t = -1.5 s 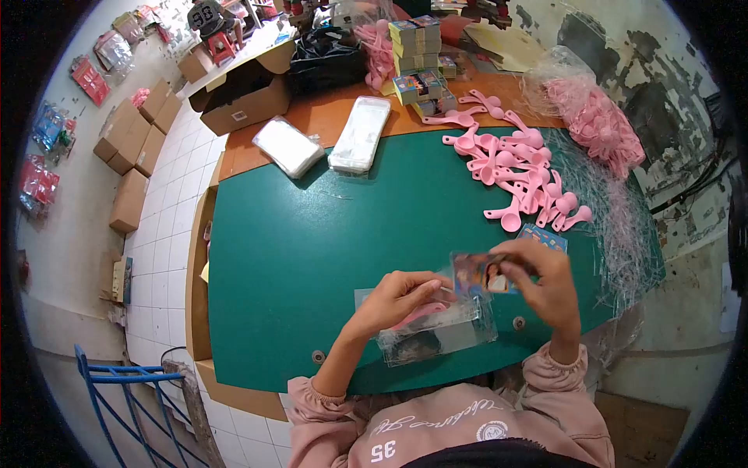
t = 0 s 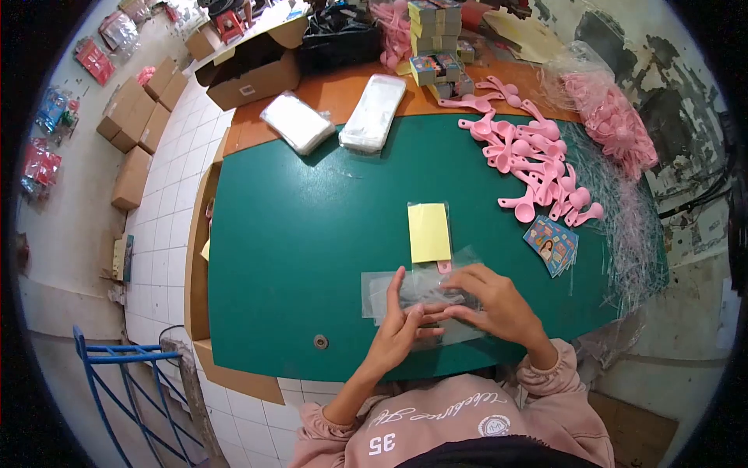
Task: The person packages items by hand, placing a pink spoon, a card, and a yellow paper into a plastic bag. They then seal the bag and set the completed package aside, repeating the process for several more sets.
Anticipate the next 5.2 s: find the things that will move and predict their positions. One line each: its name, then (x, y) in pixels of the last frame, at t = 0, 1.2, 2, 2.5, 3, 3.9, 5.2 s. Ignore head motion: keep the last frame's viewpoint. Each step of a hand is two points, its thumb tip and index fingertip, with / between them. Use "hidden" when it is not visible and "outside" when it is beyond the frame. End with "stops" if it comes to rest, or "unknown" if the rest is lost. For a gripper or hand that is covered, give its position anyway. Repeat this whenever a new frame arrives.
printed card with yellow back: (429, 232) (422, 249) (429, 269) (433, 275) (431, 277) (319, 203) (319, 203)
clear plastic bag: (430, 249) (422, 263) (431, 280) (433, 280) (432, 282) (321, 210) (321, 210)
pink plastic spoon: (444, 266) (435, 285) (445, 304) (454, 310) (453, 311) (328, 233) (328, 233)
pink plastic spoon: hidden hidden hidden hidden hidden (521, 168) (495, 226)
left hand: (418, 303)/(402, 272) (414, 304)/(418, 287) (419, 320)/(424, 304) (429, 319)/(423, 315) (425, 321)/(420, 314) (447, 274)/(447, 256) (446, 257)/(445, 239)
right hand: (452, 311)/(450, 285) (585, 215)/(585, 216) (457, 312)/(457, 301) (458, 303)/(459, 300) (460, 298)/(465, 292) (521, 176)/(527, 170) (523, 206)/(526, 198)

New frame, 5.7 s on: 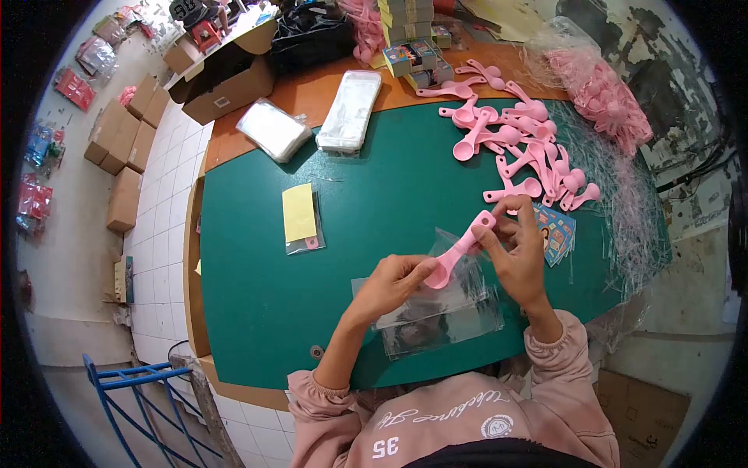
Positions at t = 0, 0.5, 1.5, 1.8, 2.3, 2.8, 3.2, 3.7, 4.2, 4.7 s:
pink plastic spoon: (458, 250) (433, 283) (419, 296) (425, 304) (422, 302) (452, 294) (448, 266) (431, 273) (430, 285) (423, 288)
clear plastic bag: (427, 278) (430, 282) (431, 286) (439, 293) (436, 290) (452, 284) (450, 259) (412, 258) (411, 266) (408, 268)
printed card with yellow back: hidden (551, 235) (502, 246) (487, 276) (483, 269) (447, 281) (440, 252) (405, 243) (407, 250) (406, 252)
left hand: (433, 266)/(434, 270) (432, 264)/(440, 273) (439, 252)/(450, 255) (450, 271)/(453, 267) (445, 264)/(448, 258) (427, 302)/(428, 247) (400, 275)/(374, 233) (399, 315)/(385, 281) (406, 318)/(389, 284) (404, 320)/(408, 304)
right hand: (477, 228)/(493, 209) (508, 304)/(471, 244) (533, 239)/(532, 221) (506, 259)/(499, 246) (509, 258)/(509, 243) (473, 275)/(478, 260) (471, 268)/(472, 252) (422, 326)/(422, 312) (417, 334)/(417, 327) (648, 193)/(648, 190)

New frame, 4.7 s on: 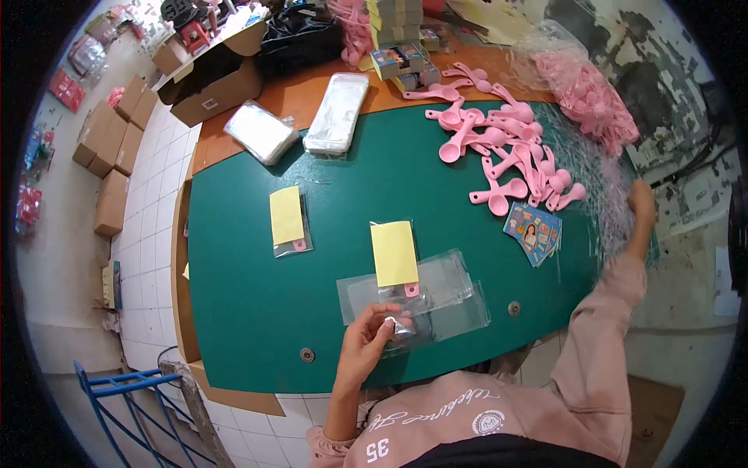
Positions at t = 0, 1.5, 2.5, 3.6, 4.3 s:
pink plastic spoon: (411, 289) (426, 310) (302, 230) stops
clear plastic bag: (396, 269) (401, 283) (287, 217) stops
printed card with yellow back: (394, 253) (399, 276) (281, 212) stops
pink plastic spoon: (496, 194) (496, 194) (494, 188) (447, 225) (439, 229)
clear plastic bag: hidden hidden (418, 281) (396, 278) (393, 277)
left hand: (393, 321)/(397, 305) (392, 318)/(386, 314) (429, 274)/(431, 255) (409, 249)/(405, 243) (407, 249)/(407, 246)
right hand: (634, 192)/(634, 189) (434, 303)/(433, 290) (482, 162)/(485, 150) (476, 197)/(475, 191) (470, 204)/(470, 196)

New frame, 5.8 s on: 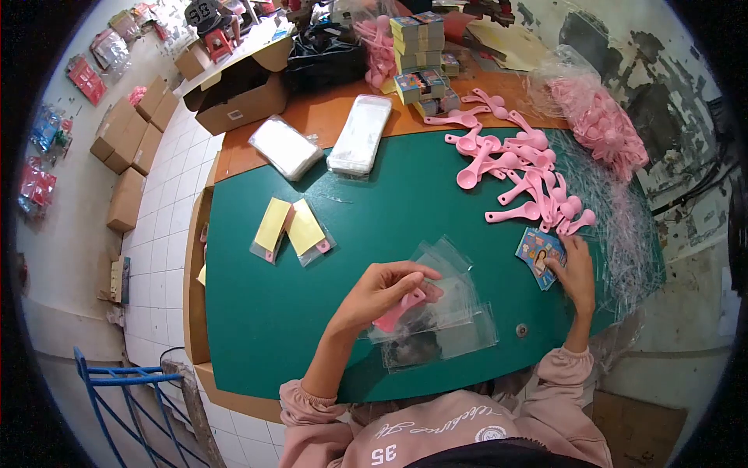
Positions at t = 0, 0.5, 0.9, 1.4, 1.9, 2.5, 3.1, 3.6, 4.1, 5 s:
pink plastic spoon: (400, 310) (410, 311) (425, 321) (431, 313) (410, 287) (413, 314) (414, 315) (410, 316) (418, 320) (428, 334)
clear plastic bag: (409, 302) (419, 304) (437, 310) (437, 304) (422, 288) (394, 294) (397, 299) (396, 296) (402, 302) (405, 310)
printed card with yellow back: (540, 253) (504, 258) (465, 298) (436, 296) (417, 280) (393, 281) (395, 286) (394, 281) (398, 289) (403, 305)
left hand: (423, 273)/(438, 279) (434, 275)/(447, 282) (446, 292)/(453, 284) (406, 321)/(414, 274) (392, 302)/(368, 266) (377, 334)/(372, 310) (381, 349)/(371, 320) (387, 346)/(392, 328) (394, 352)/(406, 346) (399, 347)/(394, 346)
right hand: (553, 256)/(560, 235) (527, 254)/(524, 239) (474, 287)/(470, 272) (465, 291)/(468, 282) (445, 287)/(451, 278) (420, 350)/(406, 323) (403, 361)/(403, 351) (540, 288)/(539, 276) (432, 350)/(426, 321) (430, 328)/(436, 327)

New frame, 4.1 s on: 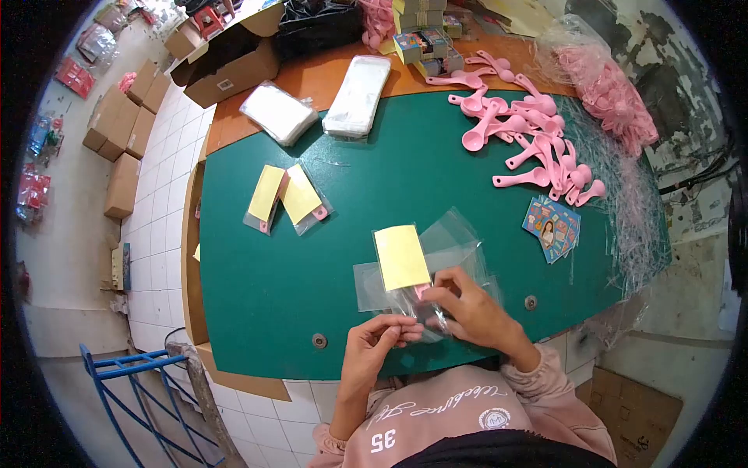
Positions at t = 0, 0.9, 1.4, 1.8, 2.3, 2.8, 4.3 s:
printed card with yellow back: (265, 193) (265, 193) (265, 193) (265, 193) (265, 193) (249, 188) hidden
pink plastic spoon: (423, 291) (433, 306) (434, 305) (431, 308) (428, 328) hidden hidden
clear plastic bag: (406, 271) (408, 280) (408, 279) (407, 283) (401, 296) (257, 182) hidden
printed card with yellow back: (401, 257) (406, 273) (406, 272) (404, 276) (399, 292) (252, 176) hidden
bunch of pink plastic spoons: (484, 99) (484, 99) (484, 99) (484, 99) (484, 99) (483, 95) (482, 164)
left hand: (397, 326)/(410, 320) (403, 320)/(397, 319) (398, 313)/(396, 304) (406, 313)/(385, 280) (385, 305)/(383, 282) (315, 201)/(291, 170) (355, 222)/(350, 212)
right hand: (438, 324)/(432, 292) (436, 299)/(442, 298) (437, 300)/(432, 270) (436, 297)/(431, 276) (433, 298)/(433, 303) (472, 66)/(478, 53) (493, 152)/(481, 130)

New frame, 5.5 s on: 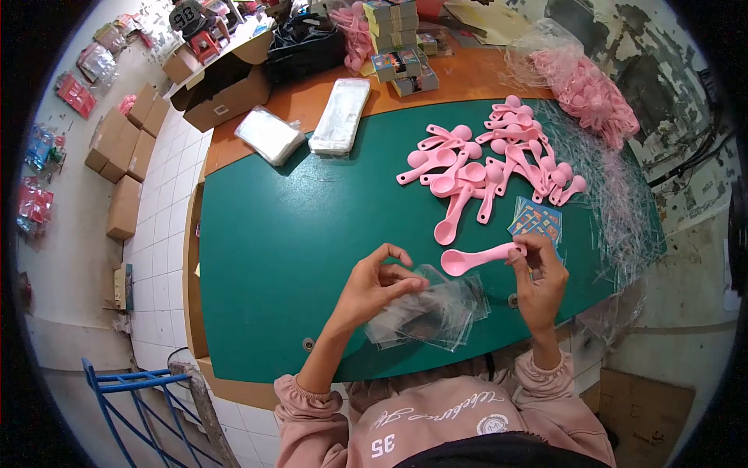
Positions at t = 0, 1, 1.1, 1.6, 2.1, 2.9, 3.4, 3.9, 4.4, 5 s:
pink plastic spoon: (479, 257) (393, 321) (390, 321) (416, 312) (435, 334) (448, 302) (433, 310) (424, 314) (429, 311) (434, 323)
clear plastic bag: (403, 307) (410, 312) (407, 311) (422, 307) (442, 322) (426, 286) (413, 293) (410, 295) (411, 293) (415, 300)
printed card with yellow back: (523, 224) (523, 224) (539, 262) (490, 279) (454, 316) (415, 272) (407, 279) (408, 279) (408, 277) (412, 286)
left hand: (417, 277)/(407, 269) (404, 276)/(423, 286) (401, 276)/(421, 284) (427, 286)/(440, 288) (449, 315)/(445, 269) (403, 321)/(384, 288) (401, 347)/(388, 315) (408, 340)/(386, 310) (407, 345)/(416, 337) (403, 341)/(403, 327)
right hand: (514, 251)/(517, 241) (509, 285)/(514, 255) (543, 275)/(555, 248) (511, 270)/(508, 255) (449, 314)/(449, 296) (445, 316)/(447, 293) (423, 358)/(421, 347) (437, 363)/(434, 355) (596, 214)/(595, 183) (443, 334)/(443, 324)

